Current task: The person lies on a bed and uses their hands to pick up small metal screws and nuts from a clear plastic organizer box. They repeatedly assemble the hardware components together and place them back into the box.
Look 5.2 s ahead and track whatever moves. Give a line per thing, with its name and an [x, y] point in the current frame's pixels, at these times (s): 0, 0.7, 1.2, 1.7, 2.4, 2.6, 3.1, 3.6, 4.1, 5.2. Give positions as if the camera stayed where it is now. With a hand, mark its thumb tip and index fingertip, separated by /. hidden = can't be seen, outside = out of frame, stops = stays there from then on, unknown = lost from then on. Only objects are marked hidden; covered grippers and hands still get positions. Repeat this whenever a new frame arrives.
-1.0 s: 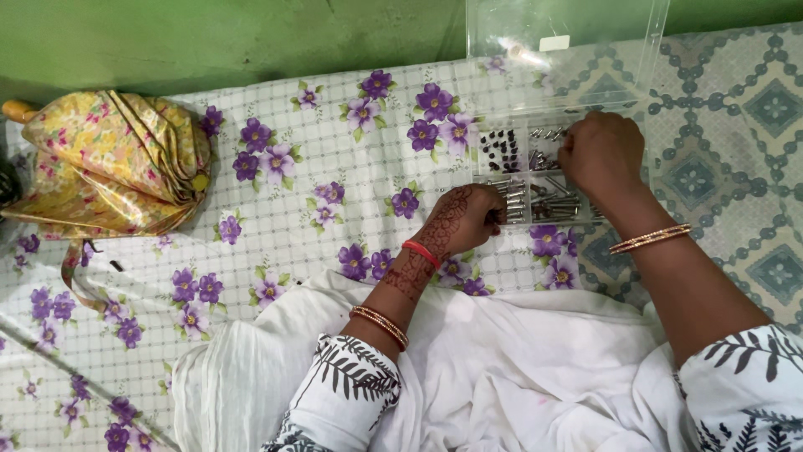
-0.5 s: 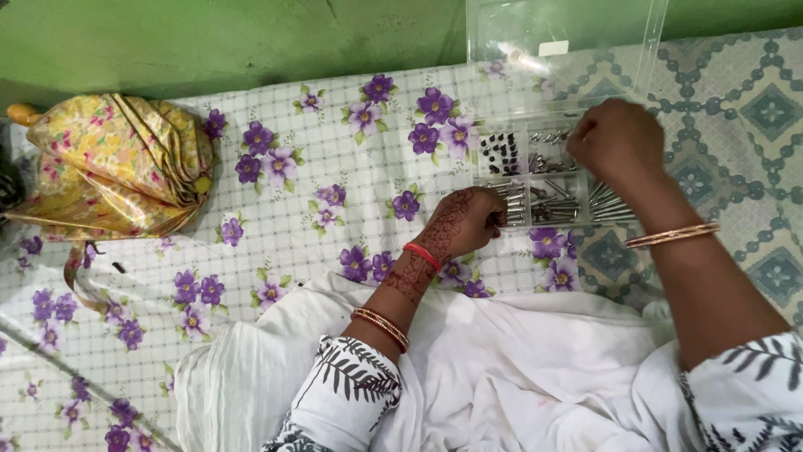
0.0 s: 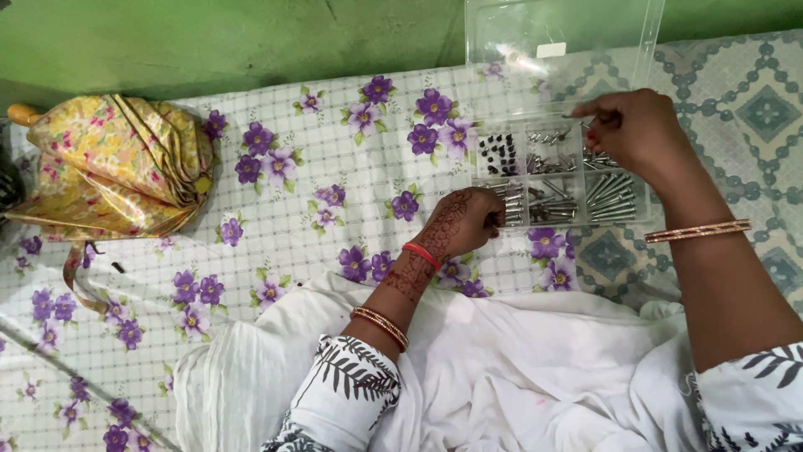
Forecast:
right hand: [596, 122]/[585, 127] [574, 141]/[575, 137] [574, 138]/[568, 135] [567, 142]/[565, 133] [573, 154]/[577, 151] [562, 157]/[572, 151] [569, 151]/[574, 153] [572, 153]/[579, 148] [563, 159]/[572, 152] [565, 162]/[569, 163]

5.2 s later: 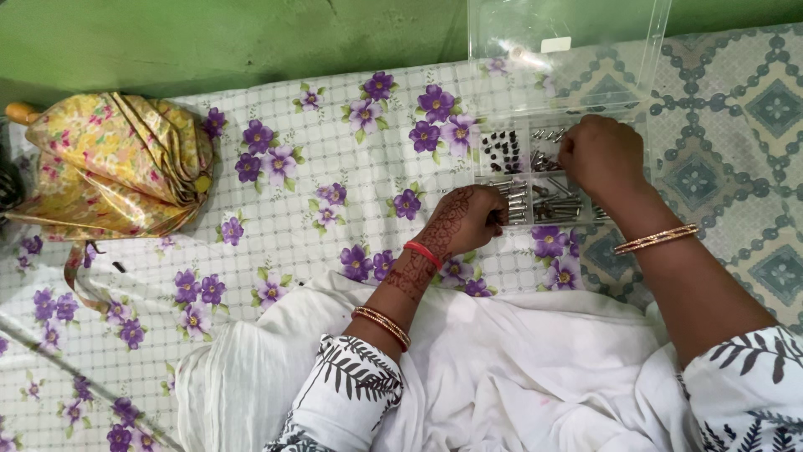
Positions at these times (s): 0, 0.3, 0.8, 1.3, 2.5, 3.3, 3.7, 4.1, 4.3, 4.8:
small silver screw: hidden hidden [592, 110] [553, 138] [550, 137] hidden hidden hidden hidden hidden
right hand: [567, 159]/[571, 160] [562, 160]/[568, 157] [593, 116]/[597, 107] [559, 142]/[561, 135] [562, 139]/[558, 136] [569, 150]/[539, 159] [571, 150]/[538, 149] [569, 154]/[544, 144] [560, 150]/[545, 144] [548, 152]/[546, 148]

